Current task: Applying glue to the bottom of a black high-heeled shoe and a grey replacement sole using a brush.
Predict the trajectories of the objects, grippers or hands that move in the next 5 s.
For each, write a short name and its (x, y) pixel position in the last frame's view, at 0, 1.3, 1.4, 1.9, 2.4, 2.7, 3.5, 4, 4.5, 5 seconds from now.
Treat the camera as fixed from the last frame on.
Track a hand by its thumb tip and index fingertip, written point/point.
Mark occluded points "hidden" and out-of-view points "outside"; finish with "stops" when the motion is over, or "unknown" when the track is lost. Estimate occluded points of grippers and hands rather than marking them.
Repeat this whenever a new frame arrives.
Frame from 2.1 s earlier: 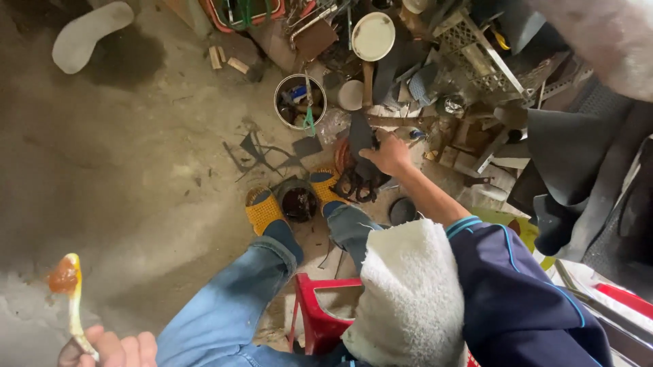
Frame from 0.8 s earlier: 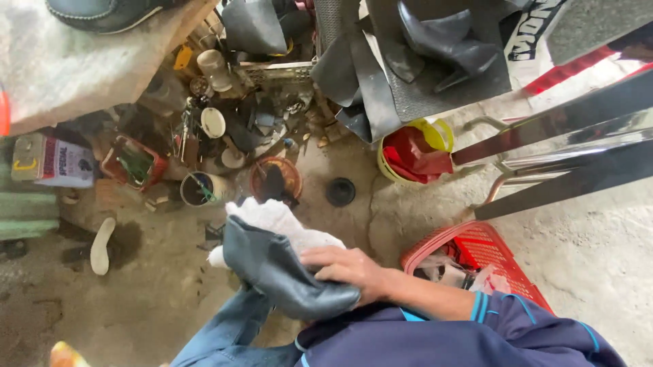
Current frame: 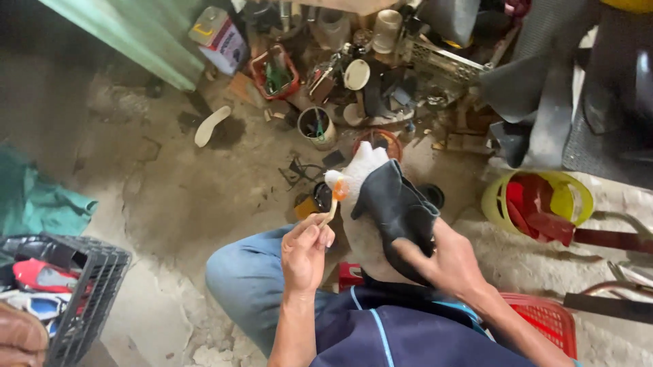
white toothbrush used as glue brush: (332, 211) (346, 259) (339, 236) (353, 238) (385, 287) (364, 255) (385, 267) (344, 210) (382, 240) (378, 241)
black high-heeled ankle boot: (400, 219) (363, 195) (357, 199) (359, 201) (364, 206) (358, 208) (365, 199) (365, 199) (369, 178) (365, 172)
left hand: (319, 227)/(325, 212) (324, 275)/(326, 260) (324, 267)/(325, 251) (336, 266)/(340, 251) (354, 293)/(364, 281) (343, 276)/(347, 262) (360, 277)/(366, 263) (332, 236)/(337, 224) (363, 251)/(369, 242) (344, 250)/(357, 247)
right hand: (399, 241)/(415, 224) (397, 191)/(344, 199) (394, 196)/(344, 206) (388, 187)/(351, 206) (391, 197)/(352, 222) (382, 200)/(359, 224) (375, 198)/(370, 206) (369, 200)/(366, 211) (374, 175)/(361, 183) (373, 170)/(369, 172)

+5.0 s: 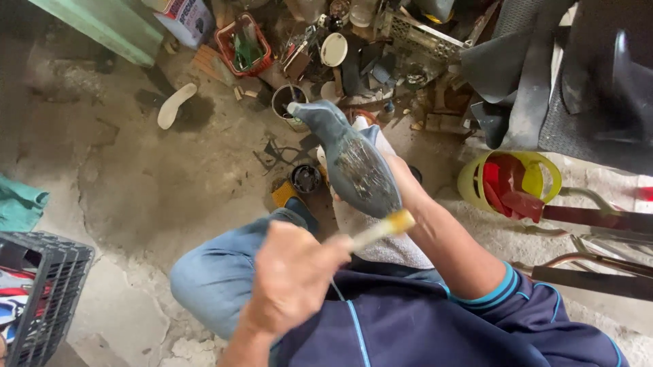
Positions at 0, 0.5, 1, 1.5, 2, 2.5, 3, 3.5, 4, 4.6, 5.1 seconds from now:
white toothbrush used as glue brush: (369, 236) (343, 205) (375, 250) (338, 210) (363, 250) (337, 228) (364, 251) (333, 209) (341, 208) (362, 232) (359, 199)
black high-heeled ankle boot: (350, 158) (345, 166) (370, 135) (369, 150) (371, 151) (361, 171) (370, 164) (362, 160) stops
left hand: (334, 248)/(347, 244) (326, 237)/(337, 224) (343, 260)/(355, 250) (318, 240)/(328, 226) (322, 266)/(337, 251) (313, 254)/(320, 237) (332, 264)/(341, 253) (313, 237)/(325, 223) (321, 236)/(326, 220) (332, 244)/(342, 235) (340, 231)/(350, 217)
right hand: (358, 157)/(353, 158) (359, 163)/(353, 170) (383, 135)/(347, 138) (381, 140)/(344, 144) (380, 137)/(347, 142) (379, 148)/(349, 152) (378, 146)/(352, 149) (375, 153)/(354, 154) (370, 155)/(352, 155) (369, 154)/(354, 154) (373, 158)/(361, 157)

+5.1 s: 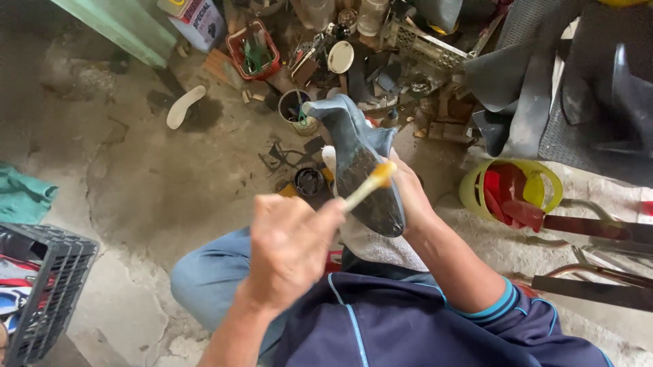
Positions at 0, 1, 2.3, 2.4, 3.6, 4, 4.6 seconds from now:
white toothbrush used as glue brush: (358, 195) (355, 248) (339, 238) (341, 232) (355, 220) (340, 209) (348, 204)
black high-heeled ankle boot: (359, 160) (376, 166) (381, 183) (380, 185) (426, 153) (414, 153) (406, 156)
left hand: (340, 225)/(349, 212) (324, 265)/(332, 253) (311, 243)/(324, 239) (312, 238)/(324, 233) (335, 249)/(337, 232) (328, 237)/(329, 219) (330, 228)/(330, 212)
right hand: (373, 159)/(362, 157) (400, 155)/(388, 149) (431, 164)/(410, 152) (431, 166)/(411, 153) (420, 189)/(419, 169) (430, 176)/(408, 158) (417, 179)/(400, 165)

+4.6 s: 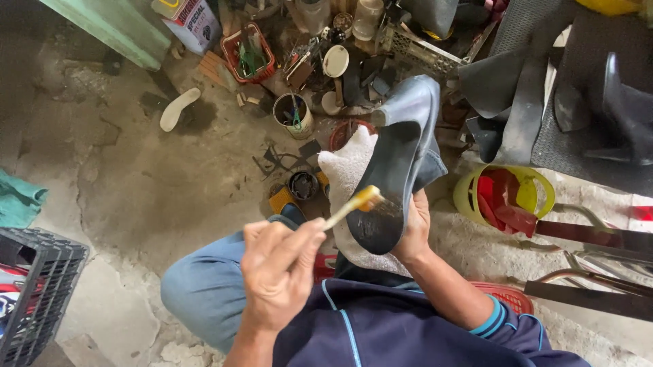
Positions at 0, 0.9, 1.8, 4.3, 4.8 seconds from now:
white toothbrush used as glue brush: (340, 214) (311, 212) (336, 214) (144, 249) (143, 255)
black high-heeled ankle boot: (400, 163) (360, 192) (354, 155) hidden hidden
grey replacement half sole: hidden hidden hidden (288, 107) (353, 148)
left hand: (321, 238)/(321, 223) (288, 233)/(293, 223) (319, 244)/(327, 230) (148, 262)/(145, 279) unknown
right hand: (411, 186)/(394, 172) (401, 182)/(391, 174) (364, 161)/(358, 159) outside/(345, 10) (362, 153)/(343, 136)

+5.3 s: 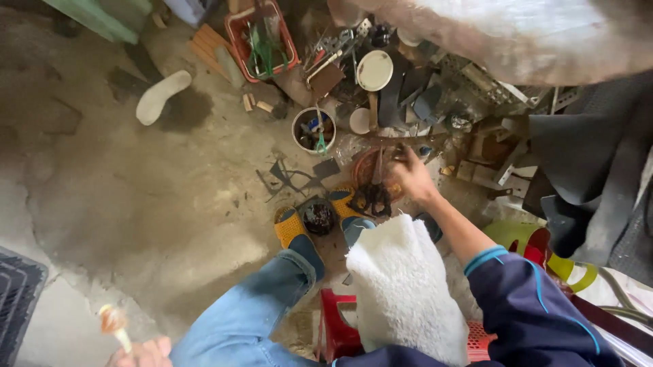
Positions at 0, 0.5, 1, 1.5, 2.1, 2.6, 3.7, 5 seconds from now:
white toothbrush used as glue brush: (121, 336) outside outside outside outside outside outside outside
grey replacement half sole: (398, 159) (360, 286) outside outside outside outside (462, 298) (434, 295)
left hand: (152, 350)/(151, 361) outside outside outside outside outside outside outside
right hand: (392, 164)/(404, 146) (378, 323)/(337, 291) outside outside outside outside (479, 331)/(473, 293) (456, 338)/(456, 294)

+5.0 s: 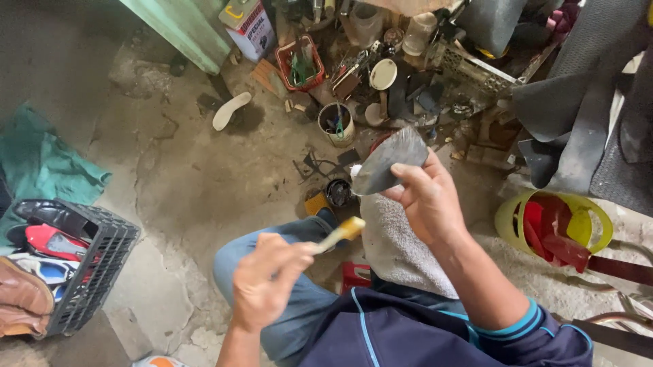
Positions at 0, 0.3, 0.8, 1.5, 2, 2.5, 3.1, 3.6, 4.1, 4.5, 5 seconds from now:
white toothbrush used as glue brush: (328, 243) (299, 213) (306, 216) (317, 205) (324, 205) (303, 203) (312, 216) (324, 226) (340, 243) (319, 215) (316, 214)
grey replacement half sole: (390, 162) (345, 188) (340, 211) (343, 211) (348, 208) (353, 213) (360, 219) (373, 194) (387, 176) (368, 209) (366, 232)
left hand: (307, 258)/(314, 251) (295, 234)/(298, 226) (297, 239)/(301, 226) (312, 226)/(307, 215) (319, 228)/(313, 217) (299, 225)/(295, 214) (299, 237)/(299, 227) (298, 243)/(311, 236) (314, 262)/(327, 251) (305, 234)/(308, 224) (295, 232)/(305, 225)
right hand: (394, 170)/(398, 150) (349, 198)/(352, 180) (343, 223)/(357, 212) (338, 221)/(345, 195) (344, 219)/(353, 191) (350, 222)/(357, 198) (358, 228)/(355, 199) (372, 204)/(368, 173) (387, 183)/(394, 157) (370, 214)/(360, 185) (369, 240)/(353, 217)

